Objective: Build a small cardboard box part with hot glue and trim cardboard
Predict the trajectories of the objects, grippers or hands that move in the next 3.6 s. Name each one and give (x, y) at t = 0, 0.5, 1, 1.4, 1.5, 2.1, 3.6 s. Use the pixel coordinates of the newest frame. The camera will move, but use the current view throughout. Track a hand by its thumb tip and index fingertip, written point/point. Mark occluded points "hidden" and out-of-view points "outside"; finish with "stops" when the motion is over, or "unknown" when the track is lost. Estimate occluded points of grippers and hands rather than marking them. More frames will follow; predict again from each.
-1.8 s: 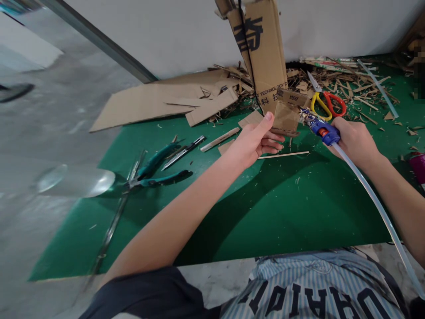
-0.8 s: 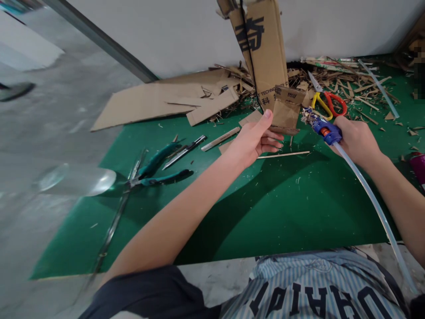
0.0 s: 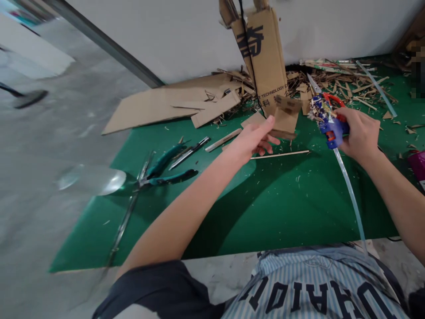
blue hot glue gun: (331, 128) (343, 116) (349, 111) (353, 108) (353, 108) (351, 107) (355, 113)
folded cardboard box part: (284, 117) (318, 105) stops
thin wooden stick: (280, 155) (280, 155) (280, 155) (280, 155) (280, 155) (280, 155) (290, 147)
left hand: (274, 110)/(279, 126) (317, 85)/(312, 117) (312, 89)/(305, 111) (312, 95)/(301, 109) (311, 97)/(302, 106) (298, 111)/(300, 105) (284, 153)/(284, 151)
right hand: (329, 130)/(330, 115) (334, 121)/(341, 106) unknown

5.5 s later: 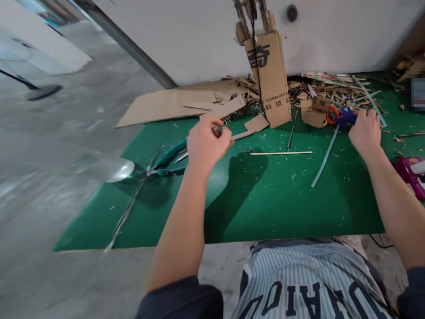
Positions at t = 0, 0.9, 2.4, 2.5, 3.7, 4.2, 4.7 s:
blue hot glue gun: (347, 116) (355, 116) stops
folded cardboard box part: (315, 112) (315, 112) (315, 117) (315, 116) (305, 129) (301, 129) (299, 131)
small cardboard square: hidden (242, 160) (259, 161) (264, 158) (268, 150) (262, 153) (261, 155)
right hand: (356, 127)/(357, 116) (360, 127)/(362, 116) (321, 125)/(318, 124) (320, 126)/(318, 124) (320, 124)/(316, 112) (314, 134)/(310, 123) (312, 137)/(308, 123)

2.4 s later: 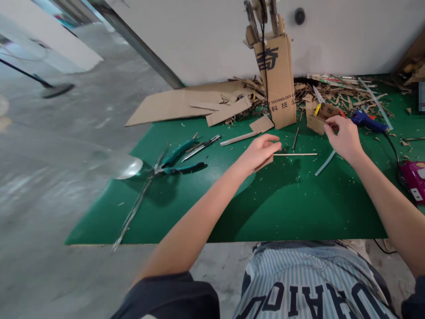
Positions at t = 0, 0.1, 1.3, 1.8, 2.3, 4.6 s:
folded cardboard box part: (321, 119) (320, 119) (311, 131) (307, 132) (304, 133) hidden
yellow and red scissors: (323, 105) (323, 105) (323, 105) (323, 105) (323, 105) (331, 114)
small cardboard square: (264, 162) (270, 159) (273, 152) (267, 154) (267, 156) (269, 137)
left hand: (280, 142)/(281, 141) (292, 137)/(293, 139) (295, 136)/(292, 109) (293, 138)/(289, 110) (294, 141)/(290, 112) (280, 101)/(291, 136)
right hand: (326, 127)/(323, 126) (325, 128)/(323, 126) (326, 126)/(321, 115) (320, 136)/(315, 125) (317, 139)/(314, 126) (319, 119)/(316, 112)

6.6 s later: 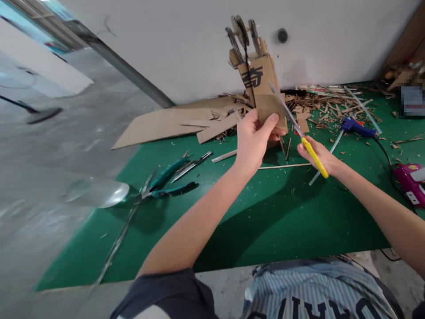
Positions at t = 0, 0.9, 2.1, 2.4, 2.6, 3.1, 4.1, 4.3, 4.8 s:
left hand: (282, 111)/(274, 113) (282, 111)/(276, 115) (278, 110)/(270, 113) (281, 110)/(270, 116) (284, 111)/(275, 118) (285, 113)/(278, 120) (283, 110)/(270, 121) (282, 109)/(270, 118) (286, 112)/(276, 123)

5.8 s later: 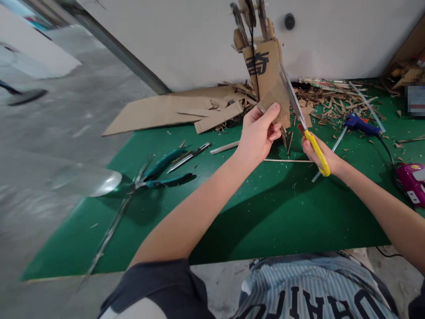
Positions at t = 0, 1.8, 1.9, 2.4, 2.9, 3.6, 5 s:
left hand: (285, 103)/(275, 111) (284, 97)/(277, 105) (284, 95)/(279, 104) (288, 101)/(280, 108) (286, 101)/(279, 107) (286, 103)/(275, 107) (284, 99)/(280, 104)

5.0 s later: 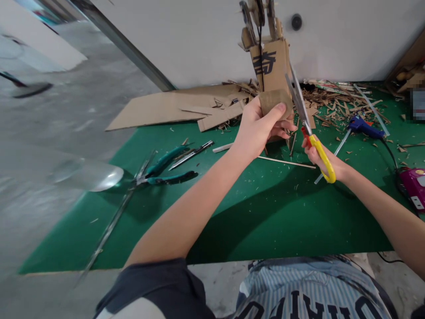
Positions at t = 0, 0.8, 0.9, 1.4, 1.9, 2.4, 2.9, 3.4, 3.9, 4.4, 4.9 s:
small cardboard square: (276, 103) (278, 103) (279, 103) (278, 103) (277, 103) (276, 100) (274, 100) (273, 101) (273, 98) (272, 90) (277, 94)
left hand: (290, 100)/(286, 105) (290, 103)/(286, 106) (291, 105)/(286, 107) (292, 106)/(284, 110) (293, 106)/(284, 109) (296, 110)/(282, 117) (290, 112)/(283, 121) (289, 113)/(281, 122) (292, 105)/(282, 112) (285, 92)/(276, 106) (292, 96)/(283, 111)
right hand: (306, 148)/(306, 150) (306, 150)/(306, 151) (306, 149)/(307, 150) (300, 153)/(306, 152) (298, 149)/(307, 153) (305, 152)/(303, 151) (301, 154)/(302, 152) (298, 153)/(305, 154) (294, 151)/(306, 154) (303, 151)/(305, 151) (302, 152)/(306, 152)

